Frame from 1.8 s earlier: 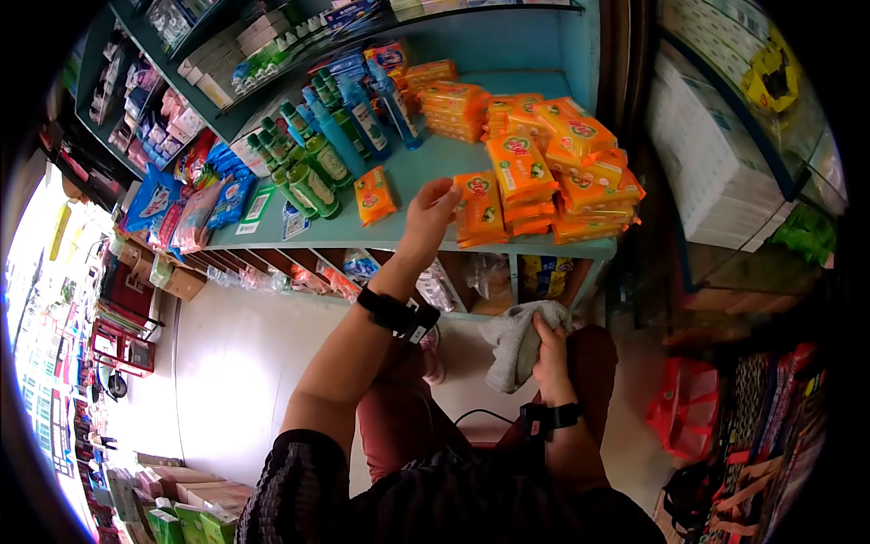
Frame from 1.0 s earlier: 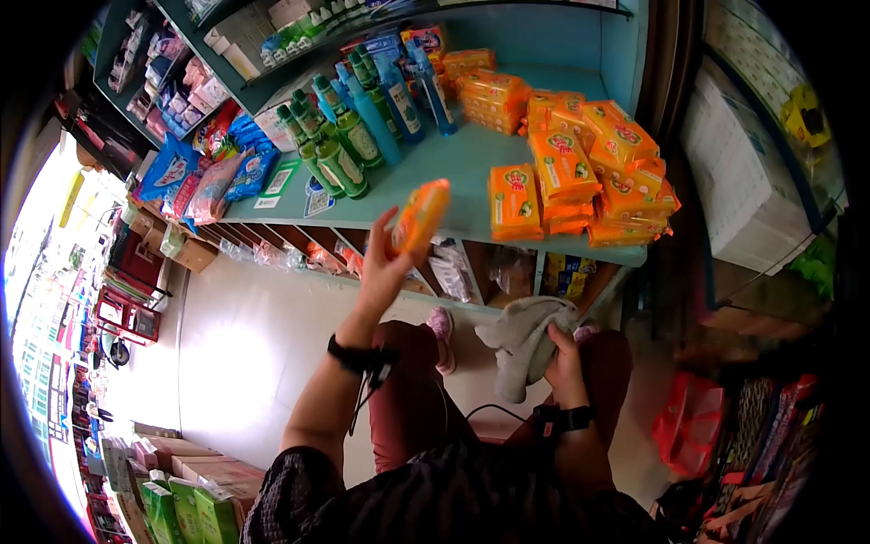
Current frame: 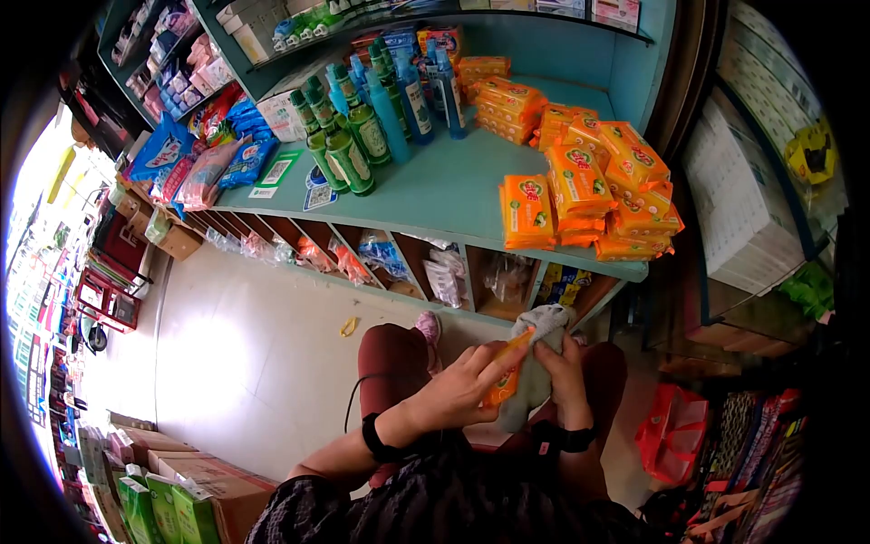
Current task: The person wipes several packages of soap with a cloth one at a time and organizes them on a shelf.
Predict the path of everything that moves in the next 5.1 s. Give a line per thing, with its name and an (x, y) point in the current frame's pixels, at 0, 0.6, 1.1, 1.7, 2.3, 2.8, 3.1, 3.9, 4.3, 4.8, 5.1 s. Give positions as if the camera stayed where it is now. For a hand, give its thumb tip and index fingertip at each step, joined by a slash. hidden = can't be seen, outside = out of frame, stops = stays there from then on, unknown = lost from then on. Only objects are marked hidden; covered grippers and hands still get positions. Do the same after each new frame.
grey cloth: (536, 356) (545, 359) (551, 340) (548, 369) (553, 369) (533, 360) (545, 336) (544, 349) (548, 361) (543, 369) (545, 371)
orange soap package: (504, 370) (517, 364) (521, 359) (507, 354) (530, 338) (463, 311) (496, 318) (493, 331) (497, 341) (477, 298) (494, 221)
left hand: (494, 404)/(523, 345) (506, 399)/(517, 335) (496, 390)/(512, 339) (461, 359)/(506, 346) (508, 356)/(496, 315) (468, 302)/(458, 279) (509, 342)/(484, 299) (464, 334)/(481, 315) (470, 335)/(493, 325) (441, 296)/(461, 282) (464, 190)/(474, 186)
right hand: (537, 342)/(536, 324) (565, 333)/(550, 321) (567, 354)/(559, 313) (565, 339)/(551, 326) (548, 349)/(541, 321) (555, 338)/(533, 321) (514, 346)/(521, 319) (546, 333)/(549, 314) (554, 333)/(556, 315) (561, 334)/(550, 322) (562, 336)/(553, 324)

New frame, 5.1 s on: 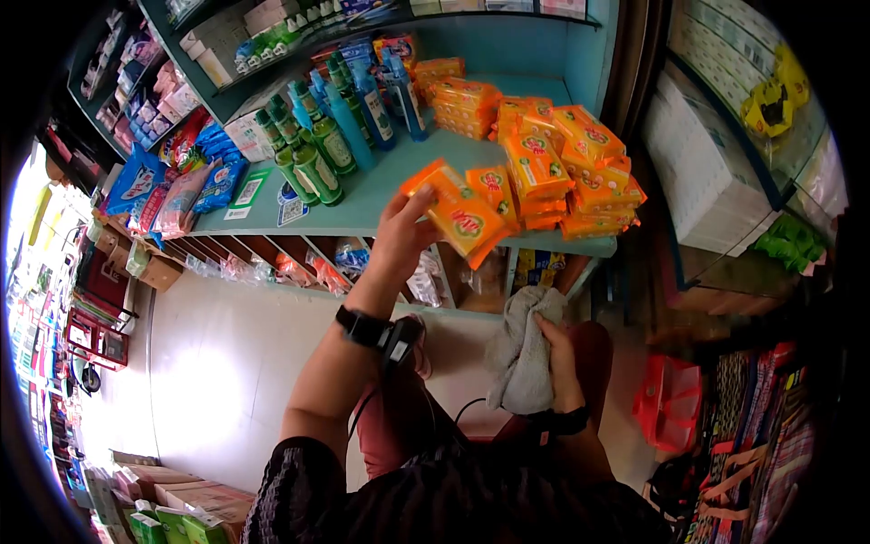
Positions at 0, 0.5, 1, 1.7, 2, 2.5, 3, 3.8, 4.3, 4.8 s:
grey cloth: (525, 351) (532, 343) (527, 332) (435, 305) (422, 298) (381, 190) (378, 155) (338, 171) stops
orange soap package: (455, 212) (490, 190) (482, 187) (482, 187) (482, 187) (482, 187) (482, 187) (482, 187) (479, 184) (388, 178)
short stack of orange soap packages: (495, 194) (495, 194) (495, 194) (495, 194) (495, 194) (495, 194) (495, 194) (495, 194) (486, 201) (393, 193)
left hand: (424, 187)/(434, 183) (470, 156)/(468, 162) (439, 181)/(436, 179) (420, 327)/(421, 298) (399, 315)/(398, 285) (359, 215)/(352, 187) (359, 179)/(358, 151) (449, 198)/(432, 176) (473, 195)/(456, 174) (372, 186)/(372, 171)
right hand: (537, 315)/(527, 305) (549, 309)/(538, 298) (544, 299)/(532, 291) (465, 315)/(456, 286) (462, 315)/(446, 282) (502, 267)/(484, 261) (503, 258)/(491, 256) (530, 243)/(530, 227) (496, 255)/(503, 234) (398, 236)/(402, 219)

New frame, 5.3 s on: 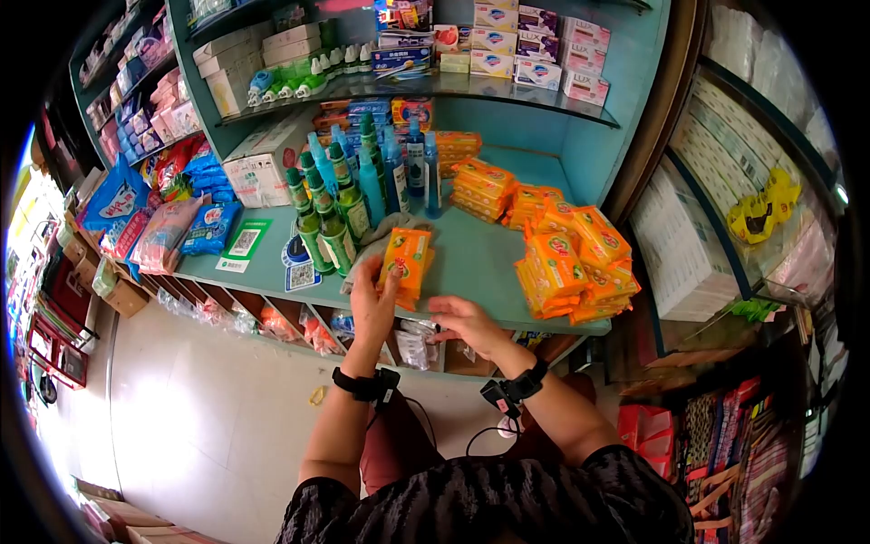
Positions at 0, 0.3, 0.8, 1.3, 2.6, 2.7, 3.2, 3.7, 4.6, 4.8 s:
tall stack of orange soap packages: (483, 189) (483, 189) (483, 189) (482, 191) (468, 208) (467, 212) (449, 224) (434, 221) stops
left hand: (396, 271)/(383, 259) (399, 279)/(386, 260) (476, 288)/(471, 262) (477, 280)/(468, 260) (472, 261)/(438, 239) (472, 256)/(439, 233) (467, 286)/(431, 254) (449, 286)/(423, 254) (462, 292)/(446, 266) (516, 289)/(491, 258)
right hand: (437, 317)/(429, 305) (473, 251)/(463, 239) (468, 148)/(494, 138) (472, 165)/(479, 174) (456, 178)/(459, 194) (455, 182)/(458, 203) (430, 193)/(428, 215) (418, 190)/(417, 212) (518, 157)/(519, 150) (635, 205)/(634, 197)

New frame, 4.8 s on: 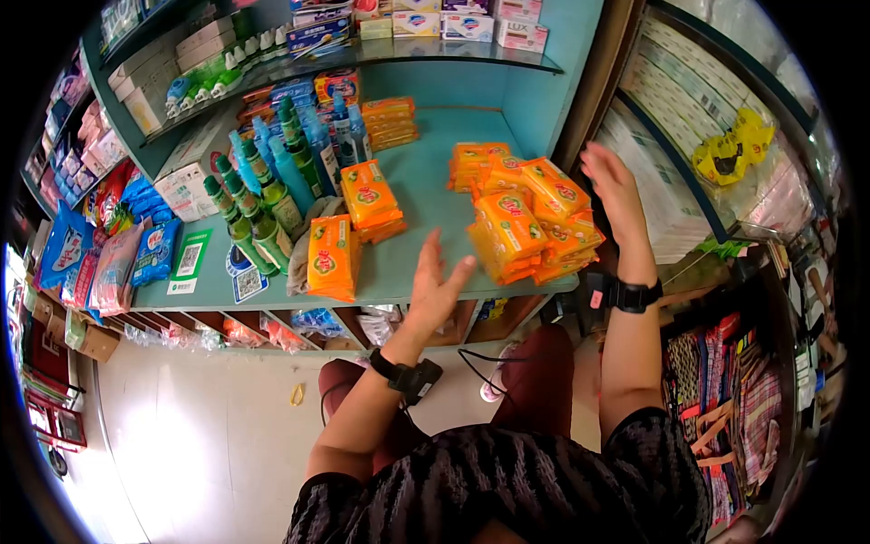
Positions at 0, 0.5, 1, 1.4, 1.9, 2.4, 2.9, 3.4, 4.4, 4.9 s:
large pile of orange soap packages: (536, 222) (542, 214) (535, 206) (546, 197) stops
left hand: (468, 260)/(437, 230) (515, 219)/(495, 198) (506, 203)/(483, 190) (452, 241)/(432, 216) (426, 261)/(419, 240) (409, 250)/(411, 238) (404, 249)/(409, 239) (405, 249)/(412, 242) (413, 250)/(412, 242) (413, 249)/(412, 241)
right hand: (591, 153)/(588, 145) (582, 218)/(580, 206) (582, 211)/(582, 198) (611, 186)/(606, 169) (413, 88)/(413, 89) (402, 88)/(413, 100) (400, 95)/(398, 106) (403, 105)/(398, 111) (382, 135)/(397, 105) (398, 103)/(421, 87)

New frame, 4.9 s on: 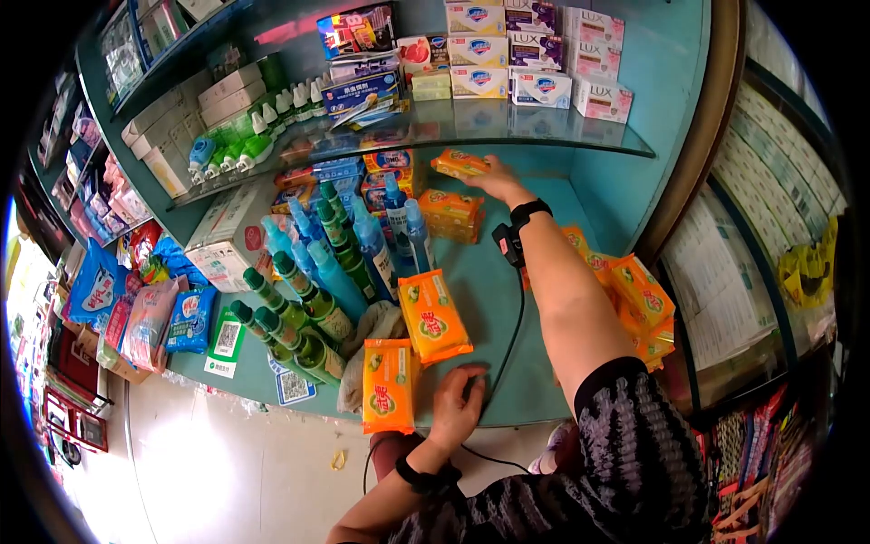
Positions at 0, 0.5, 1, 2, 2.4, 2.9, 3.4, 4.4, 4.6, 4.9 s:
small yellow-orange soap package: (461, 166) (464, 186) (455, 184) (441, 182) stops
small yellow-orange soap package: (450, 204) (450, 204) (450, 204) (447, 203) (447, 185) (444, 171) (442, 174) stops
small yellow-orange soap package: (450, 222) (450, 222) (450, 222) (450, 222) (450, 222) (450, 222) (450, 222) (450, 222) (451, 216) (447, 199)
right hand: (461, 182)/(486, 159) (465, 197)/(480, 171) (474, 187)/(481, 190) (441, 201)/(459, 185) (462, 203)/(469, 184) (457, 181)/(460, 162) (465, 175)/(462, 165) (454, 193)/(460, 183) (464, 233)/(472, 213) (466, 215)/(472, 199)

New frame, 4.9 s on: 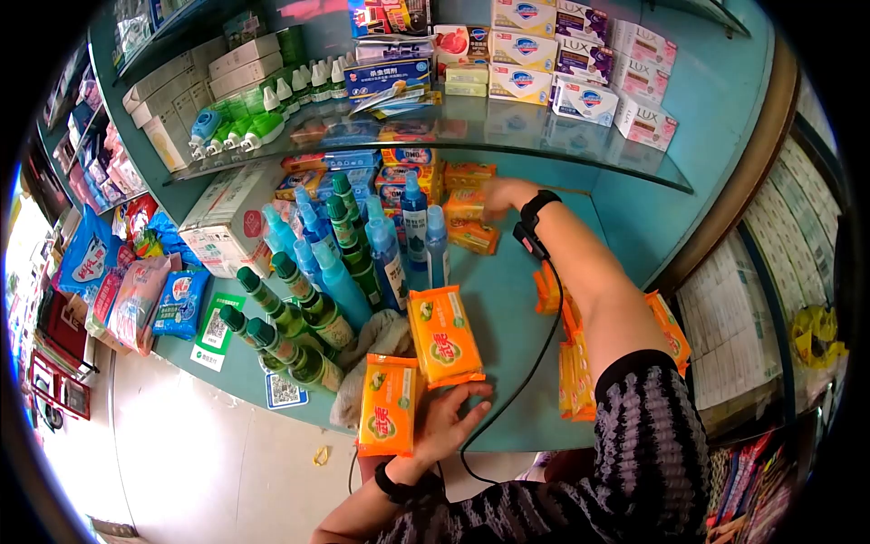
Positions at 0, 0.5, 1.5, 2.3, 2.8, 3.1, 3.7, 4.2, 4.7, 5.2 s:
tall stack of orange soap packages: (444, 336) (444, 336) (444, 336) (444, 336) (444, 336) (444, 336) (444, 336) (444, 336) (447, 351) (517, 346)
small yellow-orange soap package: (466, 204) (464, 167) stops
small yellow-orange soap package: (473, 237) (473, 237) (473, 237) (468, 176) (459, 163) (460, 162) (461, 159) (472, 158) stops
left hand: (487, 405)/(486, 391) (487, 404)/(486, 391) (487, 403)/(487, 390) (486, 404)/(486, 388) (487, 401)/(485, 389) (487, 402)/(485, 391) (486, 402)/(487, 388) (476, 405)/(475, 389) (479, 400)/(443, 367) (533, 414)/(520, 376)
right hand: (486, 225)/(494, 207) (483, 167)/(484, 154) (486, 166)/(475, 148) (480, 196)/(476, 173) (477, 159)/(470, 141) (477, 147)/(476, 142) (482, 162)/(480, 144) (465, 236)/(466, 231) (471, 375)/(462, 340) (546, 365)/(545, 332)

